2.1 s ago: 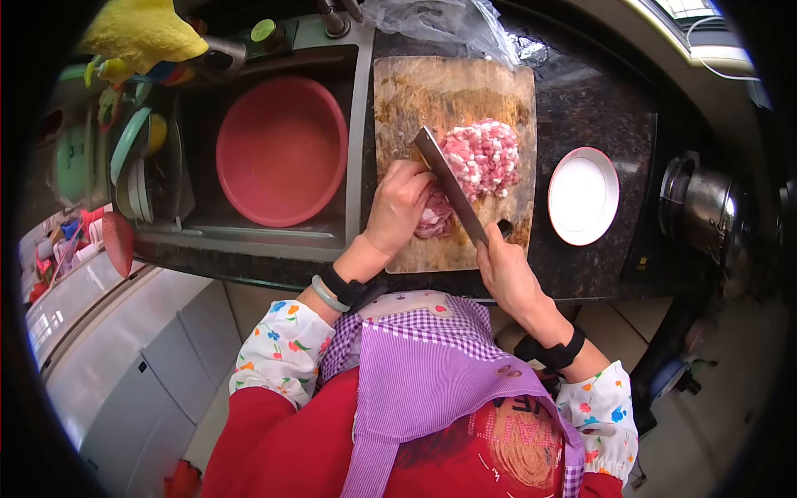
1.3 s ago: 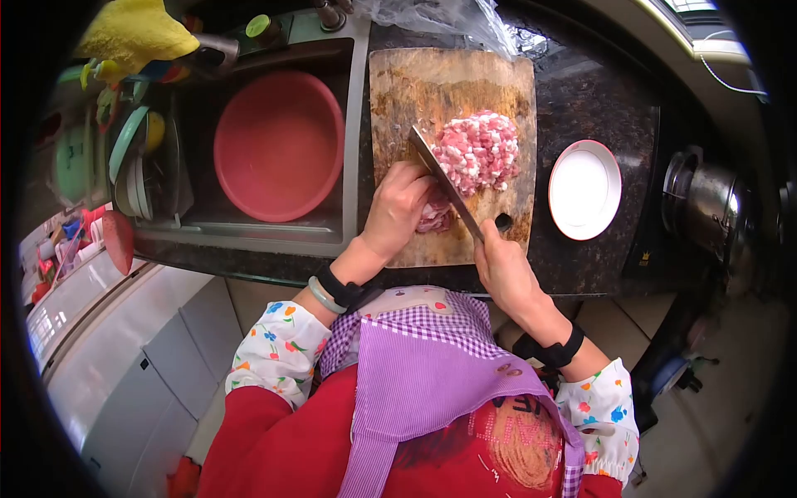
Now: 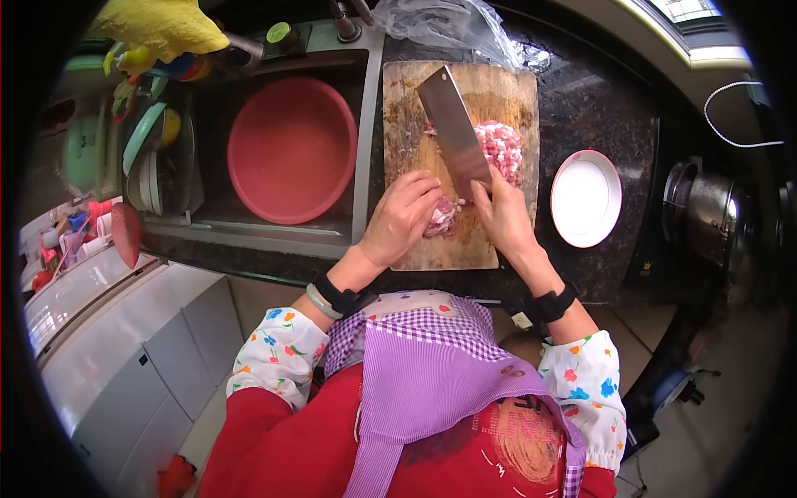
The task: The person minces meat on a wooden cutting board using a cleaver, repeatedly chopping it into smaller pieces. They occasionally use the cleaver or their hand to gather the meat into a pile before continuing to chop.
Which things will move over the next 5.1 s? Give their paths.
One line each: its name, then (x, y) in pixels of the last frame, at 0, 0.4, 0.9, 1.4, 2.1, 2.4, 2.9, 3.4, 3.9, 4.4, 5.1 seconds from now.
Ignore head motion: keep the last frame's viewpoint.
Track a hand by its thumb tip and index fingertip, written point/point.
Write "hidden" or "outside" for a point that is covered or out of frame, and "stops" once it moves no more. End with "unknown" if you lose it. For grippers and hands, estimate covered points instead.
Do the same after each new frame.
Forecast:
steel cleaver: (455, 132) (477, 152) (470, 163) (450, 168) (452, 115) (488, 140) (456, 149) (458, 169) (450, 160) stops
bunch of raw pork strips: (436, 214) (434, 207) (445, 197) (440, 199) (442, 201) (435, 193) stops
left hand: (434, 205)/(438, 190) (427, 223)/(427, 179) (424, 201)/(441, 156) (432, 176)/(435, 159) (439, 183)/(441, 162) (433, 146)/(448, 128) (431, 176)/(430, 162) (433, 171)/(435, 160) (434, 171)/(437, 157) (429, 171)/(430, 155) (427, 178)/(429, 160)
right hand: (475, 181)/(479, 169) (495, 217)/(501, 205) (492, 225)/(499, 216) (482, 236)/(487, 228) (470, 169)/(472, 156) (504, 199)/(504, 186) (488, 220)/(490, 204) (486, 233)/(490, 222) (476, 220)/(481, 209) (488, 219)/(491, 206) (486, 220)/(492, 208)

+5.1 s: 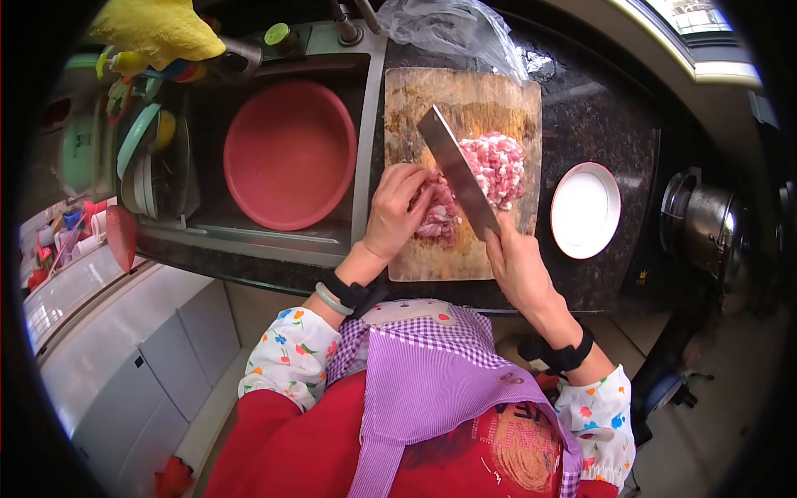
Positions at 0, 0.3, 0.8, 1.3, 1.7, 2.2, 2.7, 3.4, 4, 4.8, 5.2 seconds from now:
steel cleaver: (458, 173) (438, 155) (458, 194) (438, 136) (458, 190) (419, 134) (452, 198) (451, 183) (459, 152) (465, 169) (467, 174)
left hand: (429, 190)/(431, 172) (431, 189)/(435, 177) (431, 199)/(435, 185) (434, 201)/(440, 189) (425, 194)/(423, 178) (433, 199)/(440, 184) (430, 202)/(432, 186) (428, 182)/(428, 167) (431, 177)/(432, 168) (448, 197)/(453, 181) (417, 159)/(419, 148)
right hand: (488, 235)/(493, 222) (463, 216)/(468, 208) (491, 252)/(498, 248) (465, 189)/(471, 184) (495, 255)/(503, 254) (456, 206)/(461, 195) (485, 258)/(490, 254) (477, 242)/(485, 233) (474, 205)/(480, 196) (484, 233)/(489, 213) (484, 240)/(487, 220)

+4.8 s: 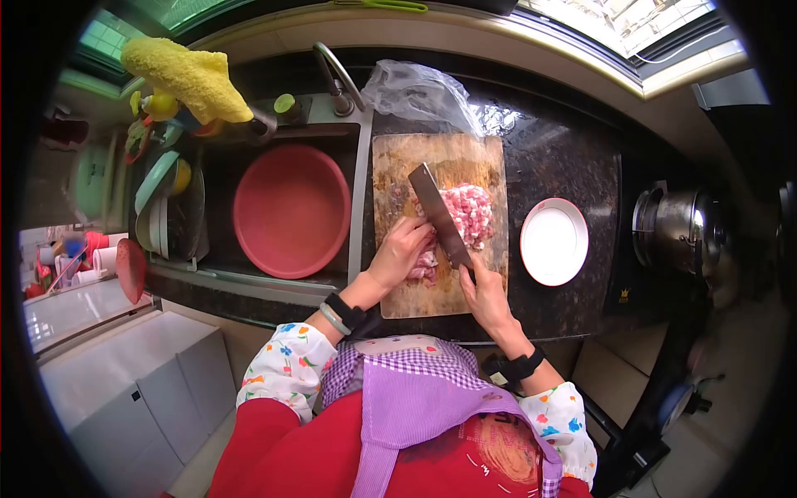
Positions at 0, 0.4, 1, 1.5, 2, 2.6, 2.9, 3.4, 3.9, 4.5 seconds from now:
steel cleaver: (440, 217) (441, 220) (434, 230) (425, 194) (440, 224) (427, 239) (426, 205) (436, 249) (434, 209) (442, 234)
left hand: (428, 241)/(431, 227) (400, 210)/(401, 201) (418, 241)/(420, 228) (421, 246)/(424, 235) (393, 199)/(397, 191) (418, 251)/(425, 240) (423, 248)/(425, 240) (417, 255)/(420, 247) (419, 271)/(425, 250) (420, 252)/(422, 241)
right hand: (460, 269)/(463, 251) (461, 274)/(462, 257) (462, 284)/(463, 270) (448, 245)/(451, 238) (463, 274)/(463, 268) (458, 288)/(461, 282) (450, 256)/(454, 250) (465, 300)/(470, 296) (456, 257)/(460, 251) (469, 291)/(474, 287)

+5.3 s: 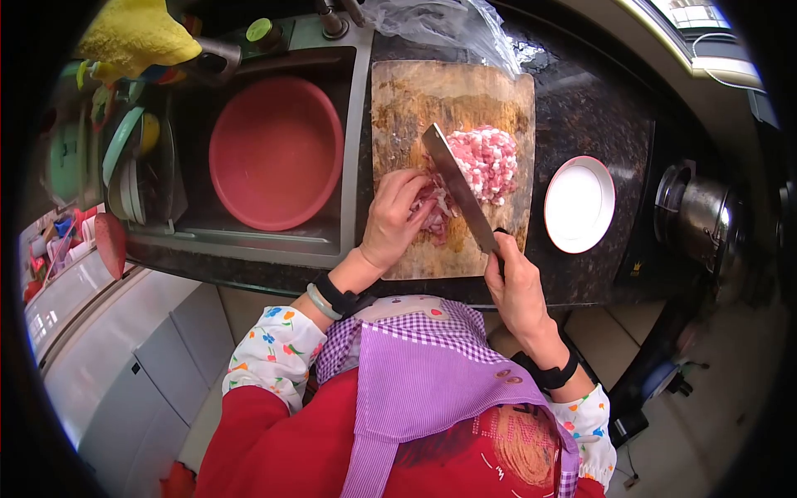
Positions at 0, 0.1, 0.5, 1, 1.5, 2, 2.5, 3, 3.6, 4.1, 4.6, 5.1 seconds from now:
steel cleaver: (460, 188) (455, 191) (440, 190) (448, 175) (421, 131) (470, 185) (448, 205) (427, 140) (452, 207) (443, 148) (446, 207) (407, 144)
bunch of raw pork strips: (430, 212) (431, 214) (430, 215) (427, 213) (433, 220) (421, 213) (433, 223) (435, 221) (431, 217) (438, 227) stops
left hand: (426, 200)/(425, 178) (430, 203)/(432, 185) (429, 204)/(434, 188) (420, 203)/(420, 184) (429, 208)/(437, 194) (411, 147)/(415, 130) (427, 212)/(429, 196) (430, 212)/(436, 197) (423, 218)/(428, 201) (438, 225)/(439, 209) (425, 218)/(426, 202) (426, 221)/(433, 207)
right hand: (492, 257)/(493, 235) (489, 258)/(488, 238) (477, 256)/(478, 243) (479, 243)/(483, 228) (450, 198)/(455, 185) (488, 249)/(492, 241) (485, 267)/(490, 263) (456, 208)/(462, 200) (485, 272)/(487, 261) (471, 207)/(469, 193) (482, 270)/(484, 260) (446, 210)/(450, 201)

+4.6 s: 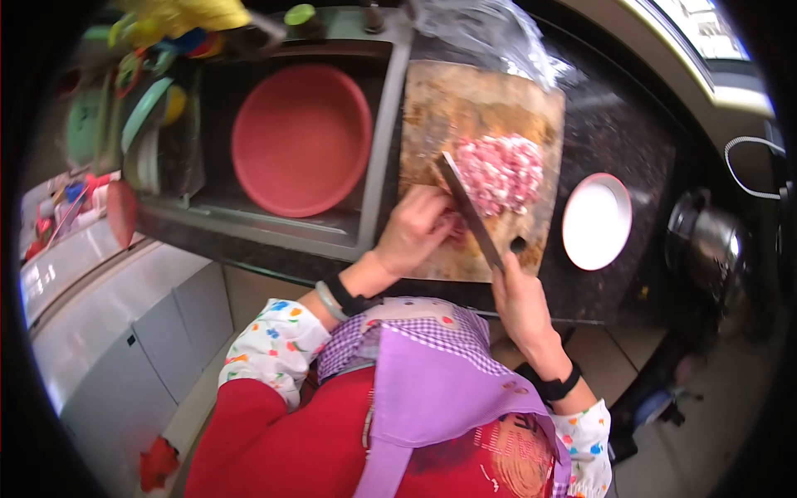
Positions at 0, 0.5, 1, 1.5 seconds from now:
steel cleaver: (470, 210) (439, 144) (472, 213) (472, 157)
left hand: (448, 219)/(451, 203) (449, 222)/(458, 208) (446, 222)/(451, 204) (443, 235)/(456, 211)
right hand: (499, 276)/(502, 267) (470, 213)/(474, 205) (498, 277)/(507, 274) (490, 214)/(497, 203)

